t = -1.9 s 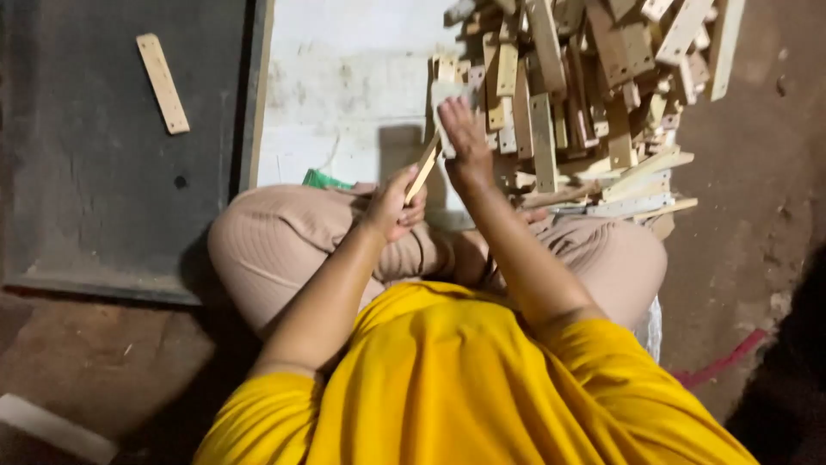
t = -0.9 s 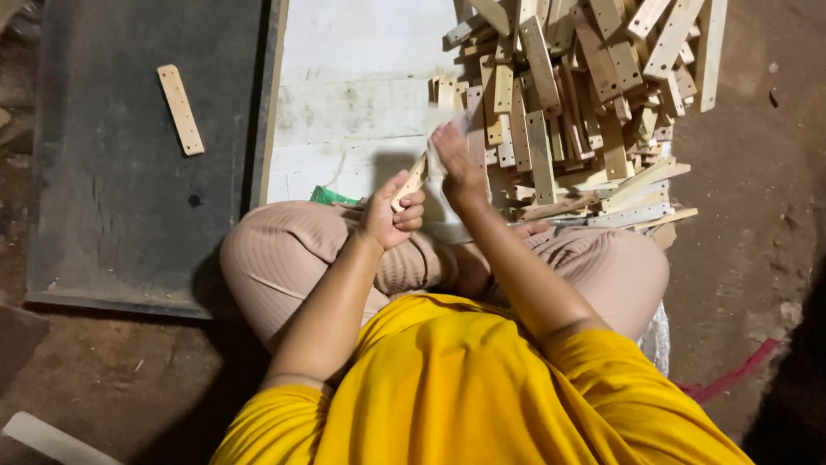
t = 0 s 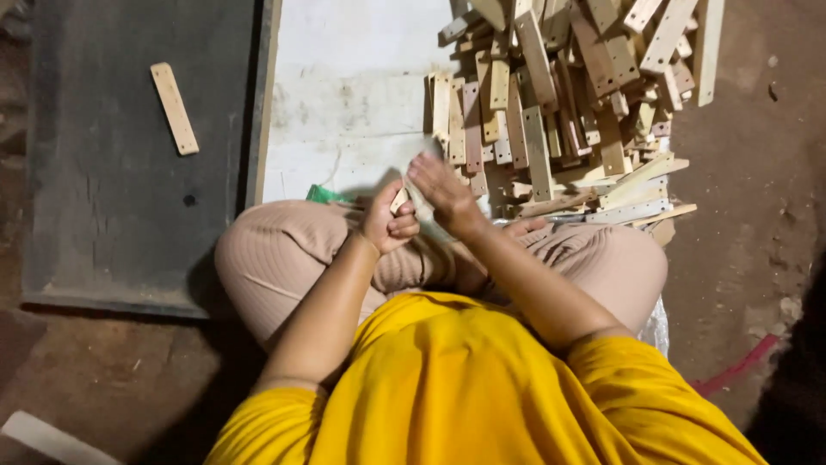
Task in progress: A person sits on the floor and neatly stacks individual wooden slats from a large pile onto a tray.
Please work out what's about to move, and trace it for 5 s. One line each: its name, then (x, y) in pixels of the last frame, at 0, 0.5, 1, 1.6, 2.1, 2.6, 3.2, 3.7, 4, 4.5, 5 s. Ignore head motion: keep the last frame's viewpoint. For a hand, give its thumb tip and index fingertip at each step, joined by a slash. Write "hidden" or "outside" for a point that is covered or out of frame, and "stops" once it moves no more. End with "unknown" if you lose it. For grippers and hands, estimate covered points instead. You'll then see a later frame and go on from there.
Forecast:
light wooden slat with holes: (410, 187) (414, 159) (409, 199) (417, 182) (398, 157) (435, 166) (426, 188) (433, 169) (421, 178) (424, 184) (435, 155)
piece of sandpaper: (423, 168) (397, 180) (430, 164) (447, 163) (473, 156) (424, 172) (450, 141) (462, 126) (449, 141) (453, 133) (417, 168)
left hand: (400, 176)/(398, 201) (391, 178)/(401, 176) (408, 184)/(409, 201) (403, 173)/(402, 196) (408, 178)/(415, 175) (422, 207)/(422, 204) (418, 185)/(424, 206) (419, 188)/(424, 172) (424, 195)/(417, 169) (424, 203)/(421, 173) (407, 173)/(409, 198)
right hand: (437, 186)/(407, 174) (398, 202)/(386, 181) (444, 180)/(412, 161) (453, 181)/(440, 160) (476, 161)/(467, 167) (448, 204)/(412, 181) (468, 163)/(439, 144) (470, 154)/(448, 128) (465, 163)/(439, 144) (458, 156)/(438, 140) (429, 188)/(405, 174)

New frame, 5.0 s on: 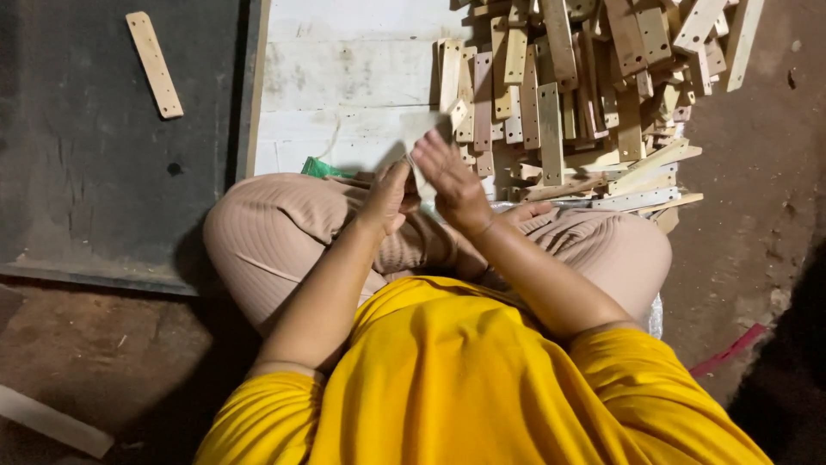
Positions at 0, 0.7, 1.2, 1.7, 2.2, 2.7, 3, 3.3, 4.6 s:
light wooden slat with holes: (444, 130) (434, 139) (435, 155) (423, 144) (417, 164) (229, 101) (114, 84) (131, 61) (132, 74)
light wooden slat with holes: (449, 79) (449, 79) (449, 79) (449, 79) (449, 79) (449, 79) (449, 79) (449, 79) (408, 141)
piece of sandpaper: (425, 143) (453, 126) (467, 109) (423, 141) (452, 116) (366, 41) (285, 110) (374, 119) (395, 152)
left hand: (413, 149)/(414, 175) (424, 156)/(432, 176) (431, 172)/(436, 164) (420, 177)/(409, 149) (414, 177)/(412, 166) (294, 140)/(276, 126) (168, 115)/(158, 113) (182, 101)/(172, 106) (388, 191)/(394, 177)
right hand: (435, 166)/(411, 150) (471, 151)/(437, 132) (485, 145)/(453, 109) (448, 164)/(414, 145) (464, 142)/(440, 122) (381, 81)/(349, 54) (317, 140)/(274, 116) (384, 156)/(354, 130) (400, 198)/(385, 166)

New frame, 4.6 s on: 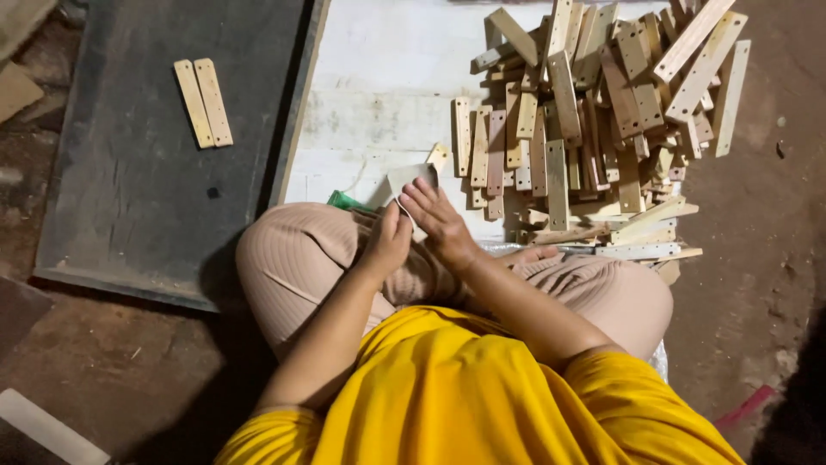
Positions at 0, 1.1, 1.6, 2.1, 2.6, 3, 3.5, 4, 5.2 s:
light wooden slat with holes: (425, 176) (435, 190) (432, 184) (429, 201) (417, 178) (426, 181) (419, 213) (427, 173) (433, 205)
piece of sandpaper: (412, 185) (470, 145) (429, 196) (456, 169) (444, 182) (410, 195) (439, 185) (433, 215) (455, 168)
left hand: (402, 221)/(408, 208) (412, 212)/(419, 189) (426, 226)/(426, 231) (431, 224)/(427, 236) (409, 190)/(415, 204) (402, 192)/(409, 209) (415, 202)/(410, 217) (427, 197)/(426, 186) (426, 229)/(430, 225)
right hand: (414, 227)/(402, 197) (467, 171)/(468, 161) (447, 210)/(417, 188) (466, 192)/(451, 157) (465, 208)/(443, 172) (415, 228)/(401, 203) (454, 198)/(427, 175) (419, 218)/(421, 227) (468, 200)/(443, 164)

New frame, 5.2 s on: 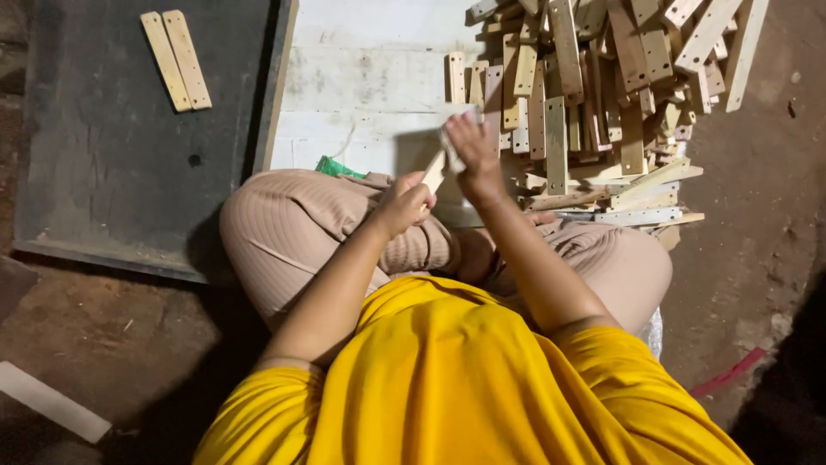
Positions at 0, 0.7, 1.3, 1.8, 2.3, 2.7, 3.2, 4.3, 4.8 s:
light wooden slat with holes: (436, 169) (427, 176) (439, 144) (431, 171) (442, 161) (429, 169) (428, 137) (192, 53) (192, 53)
piece of sandpaper: (460, 128) (441, 147) (423, 155) (466, 128) (464, 136) (462, 132) (414, 163) (479, 147) (551, 141)
left hand: (429, 194)/(434, 190) (430, 191)/(423, 170) (407, 164)/(407, 187) (417, 161)/(412, 182) (440, 181)/(435, 165) (424, 198)/(415, 185) (391, 164)/(402, 173) (305, 20)/outside (526, 88)/(509, 84)
right hand: (474, 163)/(446, 124) (452, 173)/(432, 138) (410, 202)/(409, 163) (472, 163)/(448, 120) (471, 134)/(455, 119) (463, 149)/(447, 119) (406, 204)/(406, 170) (494, 184)/(486, 151) (544, 149)/(545, 121)

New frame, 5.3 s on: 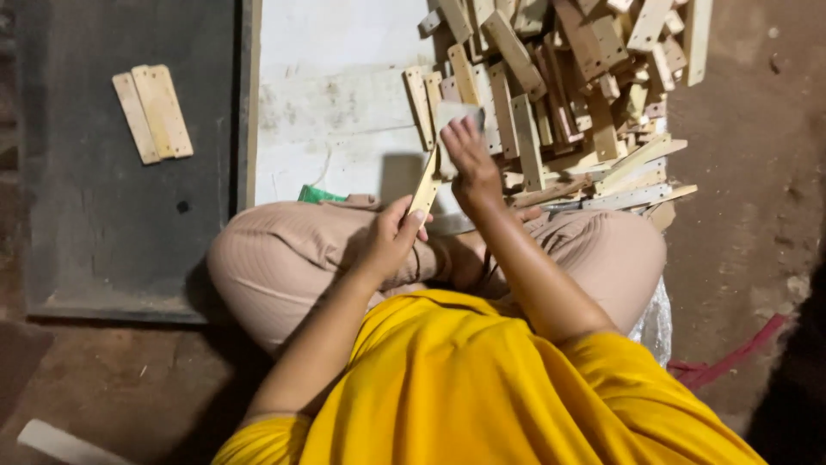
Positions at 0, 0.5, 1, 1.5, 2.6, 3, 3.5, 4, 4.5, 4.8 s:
yellowish wooden slat with holes: (425, 189) (406, 176) (400, 195) (401, 200) (388, 209) (397, 211) (381, 213) (396, 204) (386, 204) (390, 182)
piece of sandpaper: (458, 128) (396, 194) (435, 141) (431, 152) (423, 139) (429, 141) (403, 188) (424, 140) (395, 175) (383, 185)
left hand: (421, 215)/(425, 200) (393, 220)/(394, 214) (400, 223)/(400, 205) (393, 216)/(397, 196) (390, 191)/(394, 212) (394, 196)/(402, 215) (378, 200)/(389, 214) (385, 187)/(408, 219) (381, 196)/(390, 199) (384, 195)/(389, 205)
right hand: (464, 160)/(442, 131) (400, 225)/(386, 203) (446, 168)/(422, 143) (444, 170)/(418, 156) (438, 172)/(406, 147) (443, 169)/(412, 146) (422, 209)/(396, 190) (442, 162)/(413, 144) (409, 194)/(383, 171) (405, 202)/(377, 184)

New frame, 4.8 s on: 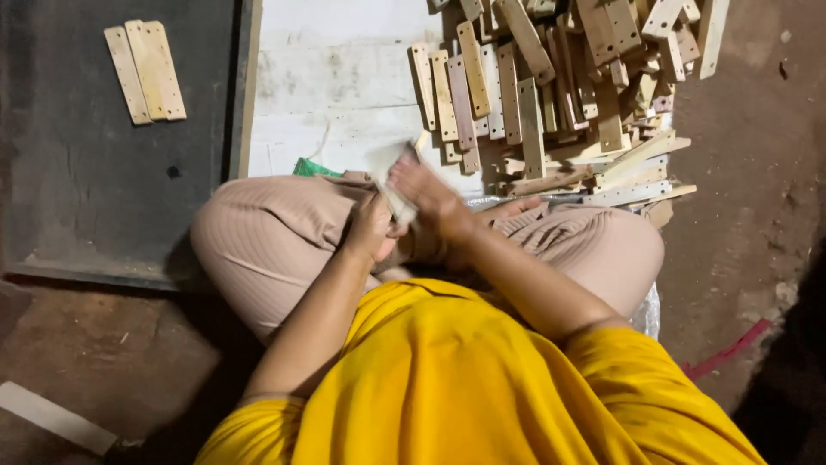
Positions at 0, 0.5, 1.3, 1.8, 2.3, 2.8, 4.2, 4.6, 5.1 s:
yellowish wooden slat with holes: (405, 168) (403, 197) (425, 141) (379, 147) (418, 183) (415, 156) (412, 181) (420, 155) (416, 168)
piece of sandpaper: (394, 173) (436, 136) (418, 171) (440, 172) (436, 133) (401, 175) (416, 167) (406, 184) (449, 124)
left hand: (394, 183)/(399, 193) (395, 172)/(388, 207) (415, 179)/(395, 164) (381, 162)/(387, 161) (410, 199)/(422, 183) (395, 184)/(406, 180) (408, 194)/(407, 192) (399, 203)/(407, 183) (412, 194)/(407, 172)
right hand: (414, 192)/(388, 171) (445, 158)/(420, 134) (410, 180)/(423, 187) (444, 167)/(455, 172) (446, 153)/(423, 134) (404, 213)/(395, 182) (428, 189)/(401, 174) (408, 229)/(398, 192) (457, 152)/(431, 128)

